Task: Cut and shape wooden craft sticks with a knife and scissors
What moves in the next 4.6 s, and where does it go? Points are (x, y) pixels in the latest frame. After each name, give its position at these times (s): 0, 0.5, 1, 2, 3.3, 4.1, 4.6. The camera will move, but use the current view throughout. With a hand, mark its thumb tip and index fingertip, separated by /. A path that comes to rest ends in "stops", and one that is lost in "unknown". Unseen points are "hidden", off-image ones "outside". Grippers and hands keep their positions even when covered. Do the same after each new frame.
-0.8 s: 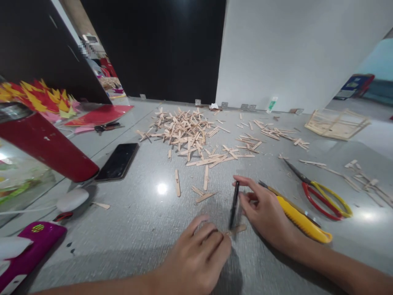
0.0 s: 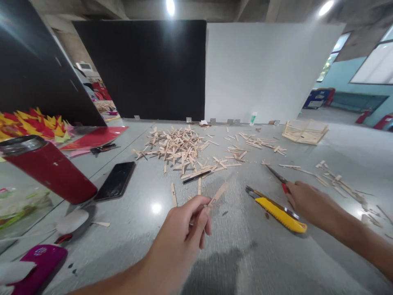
wooden craft stick: (217, 197) (227, 231) (220, 220) (226, 234) (227, 227) stops
yellow utility knife: (277, 211) (277, 211) (277, 211) (287, 212) (264, 216) stops
thin brown carving knife: (266, 194) (271, 195) (261, 182) (259, 185) stops
left hand: (211, 208)/(213, 224) (209, 228)/(214, 238) (206, 224)/(213, 232) (219, 254)/(230, 236) (226, 258)/(231, 227) stops
right hand: (281, 196)/(284, 195) (270, 199)/(276, 200) (266, 182)/(258, 180) (248, 197)/(245, 199) (228, 212)/(226, 223) stops

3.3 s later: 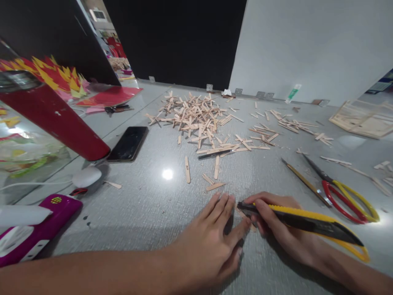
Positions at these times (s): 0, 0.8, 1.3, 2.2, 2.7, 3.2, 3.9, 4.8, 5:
yellow utility knife: (301, 220) (301, 220) (300, 219) (303, 226) (306, 237) (306, 223) (302, 223) (302, 218) (300, 218)
left hand: (241, 251)/(249, 219) (239, 250)/(249, 218) (241, 251)/(250, 217) (232, 250)/(249, 222) (228, 249)/(249, 222) (230, 251)/(250, 222) (230, 249)/(249, 223) stops
right hand: (252, 203)/(245, 214) (251, 203)/(246, 212) (250, 202)/(245, 214) (244, 200)/(257, 223) (246, 204)/(261, 225) (246, 198)/(255, 219) (238, 201)/(253, 218) stops

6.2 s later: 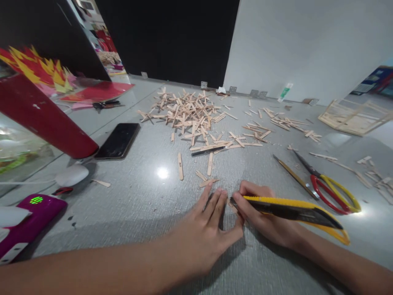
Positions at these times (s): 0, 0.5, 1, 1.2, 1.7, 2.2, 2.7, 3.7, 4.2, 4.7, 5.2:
yellow utility knife: (289, 210) (291, 217) (294, 215) (294, 211) (291, 205) (292, 213) (295, 218) (294, 207) (293, 207) (288, 203) (289, 206)

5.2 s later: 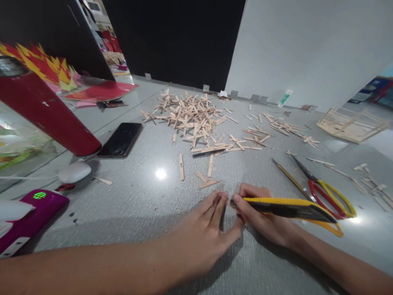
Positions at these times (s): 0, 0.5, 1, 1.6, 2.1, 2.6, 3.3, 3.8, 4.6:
yellow utility knife: (286, 208) (286, 209) (289, 216) (292, 213) (288, 211) (293, 220) (297, 213) (303, 210) (290, 204)
left hand: (220, 246)/(242, 216) (221, 246)/(241, 218) (222, 245)/(242, 216) (221, 245)/(241, 215) (219, 246)/(241, 217) (221, 244)/(240, 217) (218, 227)/(232, 206) (230, 246)/(237, 234) (216, 237)/(238, 214)
right hand: (231, 196)/(244, 213) (231, 196)/(244, 212) (232, 197)/(247, 214) (234, 197)/(247, 216) (231, 197)/(246, 214) (235, 200)/(248, 217) (240, 191)/(252, 211) (247, 185)/(253, 205) (237, 193)/(247, 209)

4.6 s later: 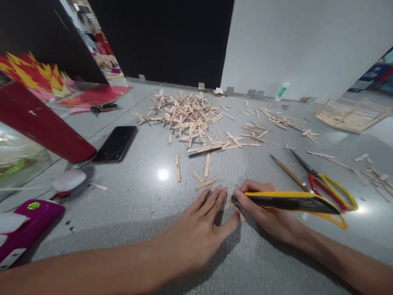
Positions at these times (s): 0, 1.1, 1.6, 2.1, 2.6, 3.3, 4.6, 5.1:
wooden craft stick: (236, 211) (235, 209) (235, 208) (234, 208) (234, 207) (235, 208) (221, 203) (244, 199)
yellow utility knife: (288, 202) (289, 216) (291, 213) (287, 208) (290, 213) (290, 216) (269, 189) (269, 189)
red and yellow scissors: (317, 175) (317, 175) (317, 175) (317, 175) (317, 175) (317, 175) (316, 177) (313, 213)
left hand: (216, 237)/(237, 213) (218, 232)/(240, 209) (218, 235)/(238, 211) (217, 234)/(239, 212) (220, 233)/(238, 211) (216, 234)/(238, 212) (199, 199)/(205, 210) (225, 196)/(224, 208)
right hand: (234, 192)/(246, 208) (231, 194)/(246, 211) (233, 195)/(248, 212) (232, 193)/(245, 210) (233, 195)/(248, 212) (233, 197)/(247, 214) (311, 186)/(317, 186) (316, 229)/(275, 232)

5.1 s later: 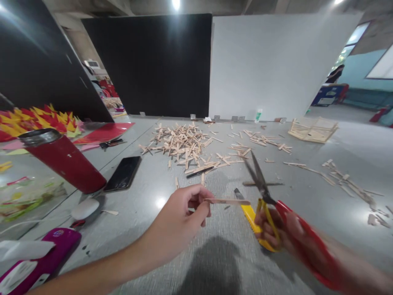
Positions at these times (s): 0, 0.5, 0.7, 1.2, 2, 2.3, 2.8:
wooden craft stick: (227, 202) (223, 192) (223, 188) (213, 199) (211, 204) stops
red and yellow scissors: (270, 203) (267, 200) (263, 214) (303, 190) stops
thin brown carving knife: (265, 184) (265, 184) (265, 184) (265, 184) (261, 168) (239, 217) (232, 223)
left hand: (214, 201)/(214, 211) (219, 197)/(222, 207) (215, 197)/(213, 216) (216, 209)/(213, 217) (221, 211)/(215, 205) (221, 207)/(214, 205) (220, 210)/(212, 206)
right hand: (277, 216)/(259, 230) (267, 201)/(251, 211) (253, 218)/(260, 235) (301, 184)/(322, 194) (260, 178)/(262, 174) (238, 222)/(228, 210) (239, 234)/(221, 211)

